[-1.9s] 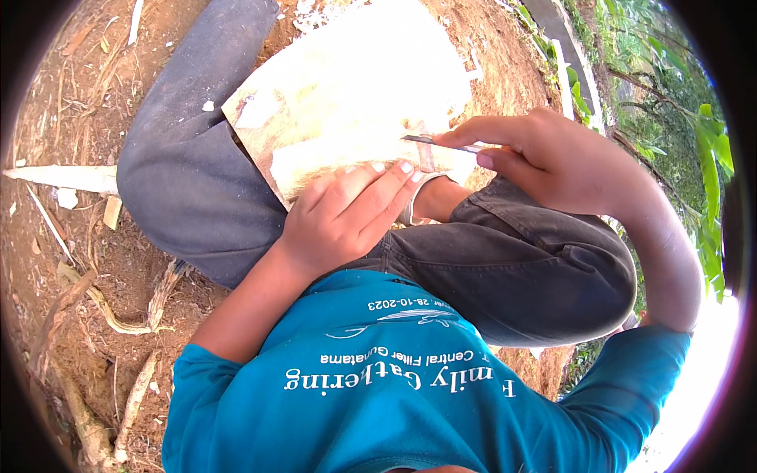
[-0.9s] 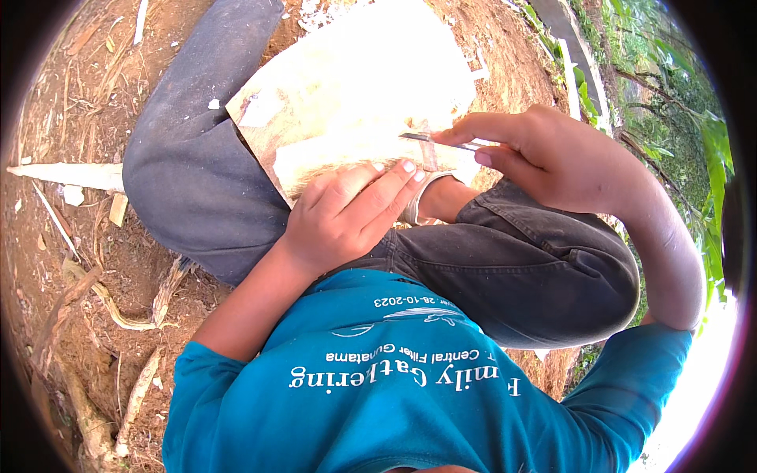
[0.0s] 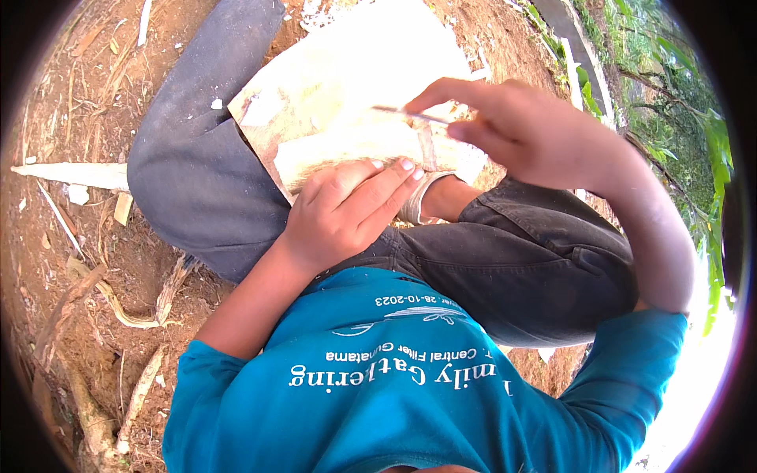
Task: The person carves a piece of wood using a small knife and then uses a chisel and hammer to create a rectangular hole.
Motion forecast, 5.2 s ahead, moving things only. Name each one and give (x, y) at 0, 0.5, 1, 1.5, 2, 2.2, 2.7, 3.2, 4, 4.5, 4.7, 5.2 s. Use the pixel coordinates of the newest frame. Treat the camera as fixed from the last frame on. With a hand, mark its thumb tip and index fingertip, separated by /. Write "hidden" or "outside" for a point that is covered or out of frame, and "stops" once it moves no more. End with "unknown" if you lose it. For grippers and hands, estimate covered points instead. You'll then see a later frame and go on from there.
knife with a black handle: (428, 117) (471, 146) (461, 149) (400, 129) (466, 151) (466, 152) (422, 135) (458, 153) (456, 137) (449, 151) (392, 135) (450, 147)
right hand: (456, 134)/(426, 112) (519, 159)/(488, 146) (500, 169)/(475, 154) (456, 150)/(431, 133) (510, 168)/(479, 152) (514, 169)/(485, 156) (456, 158)/(431, 137) (502, 168)/(470, 151) (495, 145)/(466, 132) (489, 162)/(461, 148) (442, 154)/(419, 139) (493, 161)/(469, 148)

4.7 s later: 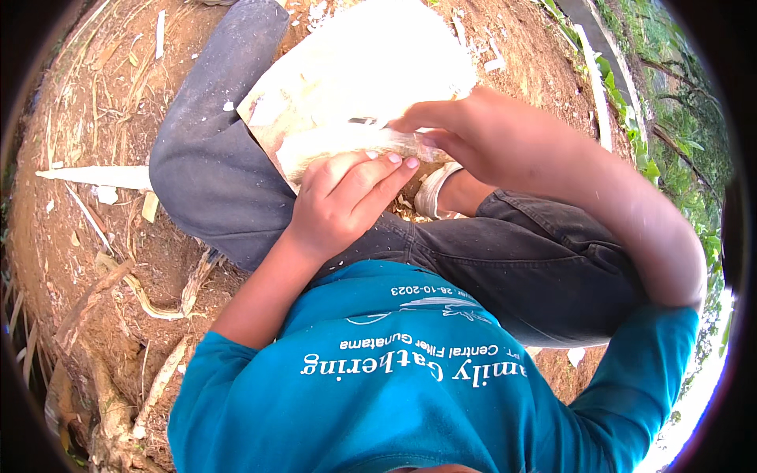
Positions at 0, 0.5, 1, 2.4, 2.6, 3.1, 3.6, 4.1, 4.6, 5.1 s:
knife with a black handle: (390, 125) (447, 132) (457, 134) (441, 135) (433, 134) (407, 130) (428, 139) (412, 141) (414, 139) (377, 128)
right hand: (441, 140)/(419, 127) (491, 143)/(467, 132) (498, 144)/(472, 133) (484, 144)/(460, 135) (475, 145)/(452, 138) (438, 142)/(421, 131) (472, 156)/(445, 140) (454, 168)/(428, 144) (465, 171)/(432, 138) (422, 141)/(394, 129)

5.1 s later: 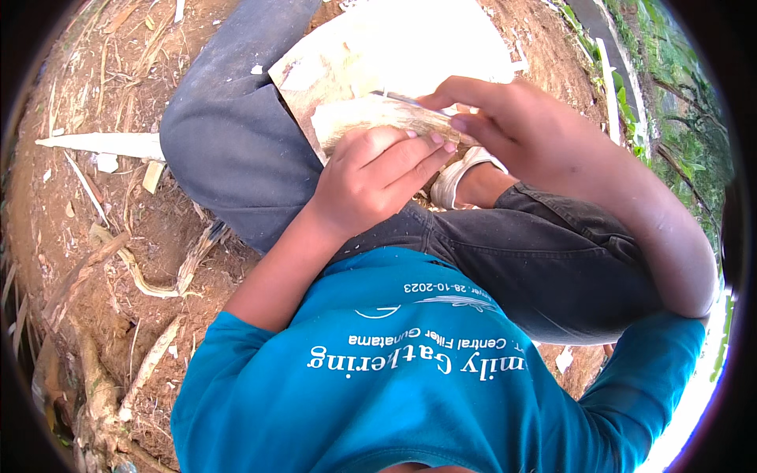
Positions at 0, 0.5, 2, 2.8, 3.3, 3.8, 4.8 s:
knife with a black handle: (423, 105) (455, 120) (442, 117) (449, 114) (420, 113) (438, 113) (428, 106)
left hand: (418, 168)/(449, 148) (418, 172)/(447, 150) (422, 172)/(444, 154) (431, 171)/(441, 156) (423, 169)/(442, 152) (423, 168)/(444, 148) (434, 173)/(447, 152)
right hand: (467, 124)/(440, 109) (503, 138)/(473, 124) (487, 129)/(454, 117) (491, 121)/(458, 113) (464, 128)/(430, 114) (486, 122)/(455, 113) (474, 112)/(442, 104)

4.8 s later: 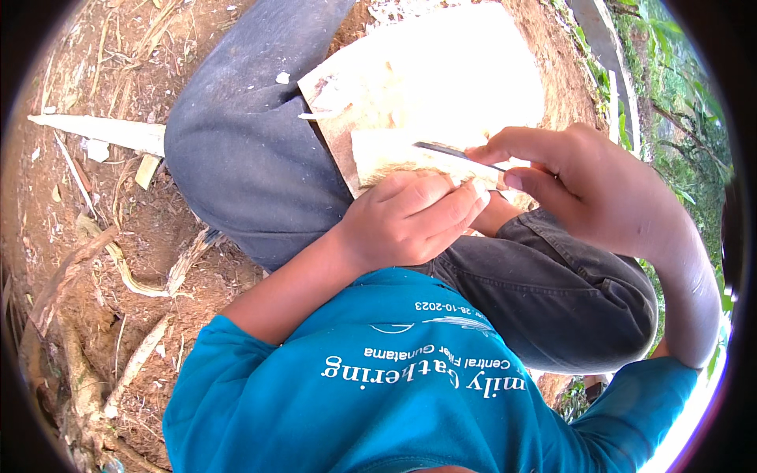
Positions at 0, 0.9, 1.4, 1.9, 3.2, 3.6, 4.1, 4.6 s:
knife with a black handle: (473, 160) (501, 165) (488, 170) (486, 145) (499, 166) (482, 154) (496, 157) (459, 149)
left hand: (458, 215)/(476, 199) (451, 208)/(471, 197) stops
right hand: (517, 175)/(486, 159) (539, 186)/(510, 166) (532, 199)/(506, 175) (517, 168)/(490, 149) (537, 190)/(514, 170) (511, 169)/(488, 155) (532, 168)/(508, 153) (490, 160)/(469, 149)

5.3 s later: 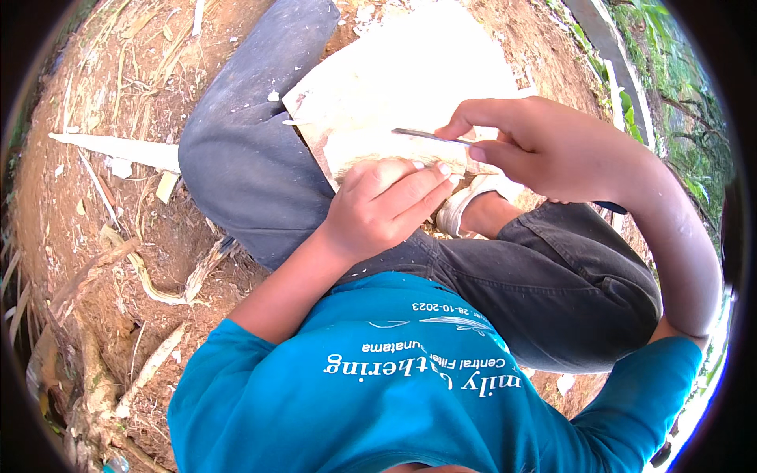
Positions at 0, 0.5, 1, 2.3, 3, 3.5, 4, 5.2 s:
knife with a black handle: (447, 140) (415, 143) (392, 138) (442, 144) (420, 139) (425, 142) (451, 144) (410, 145)
right hand: (472, 149)/(454, 139) (457, 148)/(436, 143) (433, 147)/(410, 133) (489, 151)/(461, 143) (458, 150)/(433, 137) (462, 153)/(442, 145) (488, 152)/(458, 143) (459, 152)/(434, 144)

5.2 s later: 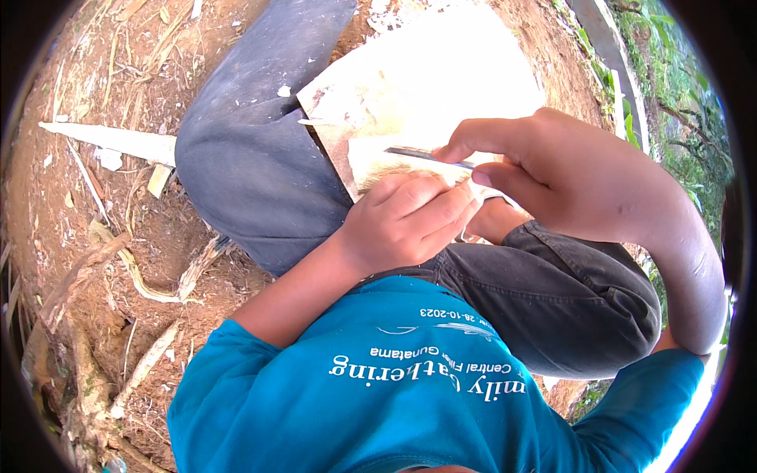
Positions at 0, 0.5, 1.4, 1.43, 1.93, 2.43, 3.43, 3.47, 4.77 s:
knife with a black handle: (442, 160) (400, 144) (575, 161) (579, 162) (634, 214) (651, 235) (632, 226) (630, 225) (581, 217)
small pale wood block: (416, 166) (394, 163) (460, 153) (461, 157) (444, 145) (447, 165) (445, 140) (446, 140) (422, 130)
left hand: (451, 209)/(470, 200) (459, 214)/(469, 201) (452, 185)/(457, 127) (450, 187)/(454, 129) (443, 169)/(448, 110) (414, 182)/(463, 143) (433, 177)/(412, 47) (434, 176)/(410, 50) (412, 165)/(368, 83)
right hand: (494, 173)/(467, 160) (453, 165)/(422, 152) (603, 190)/(575, 152) (606, 188)/(579, 149) (649, 250)/(627, 194) (661, 268)/(649, 209) (645, 261)/(627, 200) (645, 261)/(627, 198) (602, 252)/(580, 205)

